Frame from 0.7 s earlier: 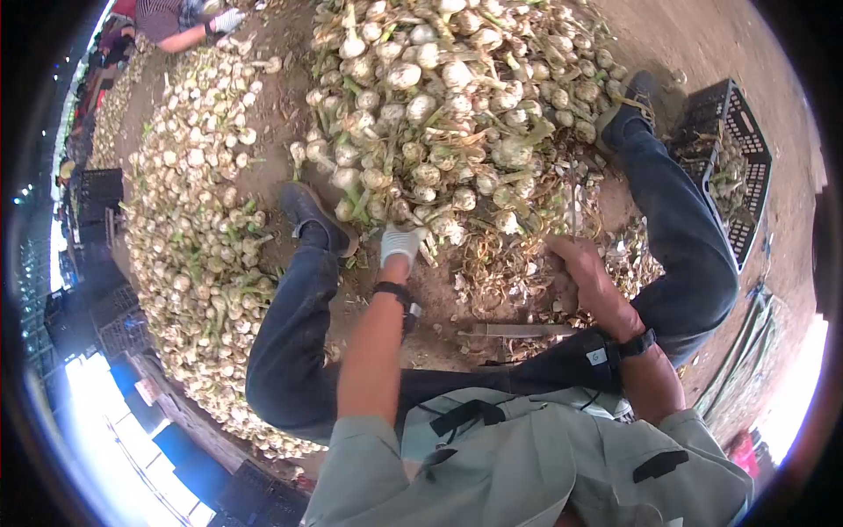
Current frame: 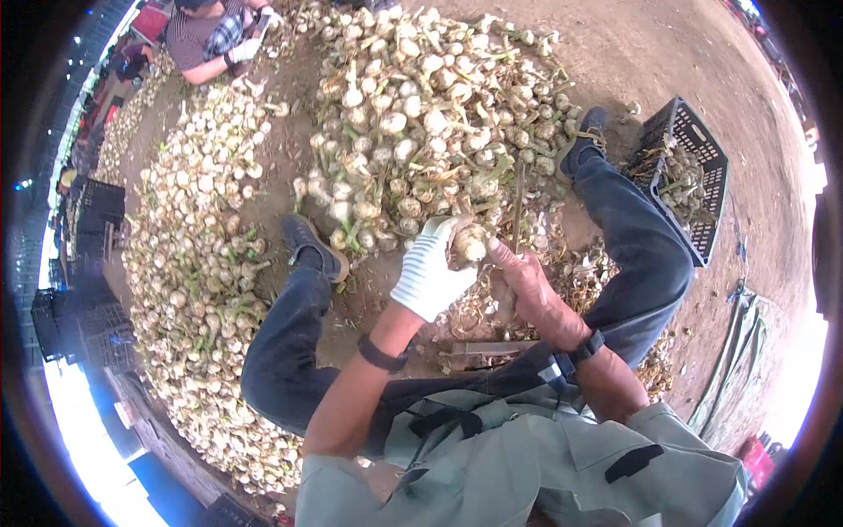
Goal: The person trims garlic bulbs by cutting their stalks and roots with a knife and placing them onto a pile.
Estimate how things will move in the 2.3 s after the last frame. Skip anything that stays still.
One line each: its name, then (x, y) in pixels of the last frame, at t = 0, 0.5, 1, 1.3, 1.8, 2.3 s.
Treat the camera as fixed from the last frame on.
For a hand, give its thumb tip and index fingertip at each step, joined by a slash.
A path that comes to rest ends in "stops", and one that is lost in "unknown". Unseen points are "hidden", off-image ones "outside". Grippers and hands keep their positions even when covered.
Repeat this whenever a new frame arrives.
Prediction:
garlic bulb with stalk: (469, 244) (481, 255) (457, 259) (471, 264) (457, 274) (422, 240)
broad-bladed knife: (518, 215) (549, 218) (496, 256) (468, 296) (485, 272) (497, 247)
left hand: (469, 261)/(460, 213) (491, 278)/(481, 223) (486, 286)/(475, 247) (469, 298)/(489, 277) (481, 303)/(477, 274) (400, 232)/(432, 226)
right hand: (494, 240)/(481, 258) (514, 250)/(498, 267) (506, 298)/(517, 292) (497, 326)/(512, 312) (508, 305)/(518, 303) (469, 291)/(464, 295)

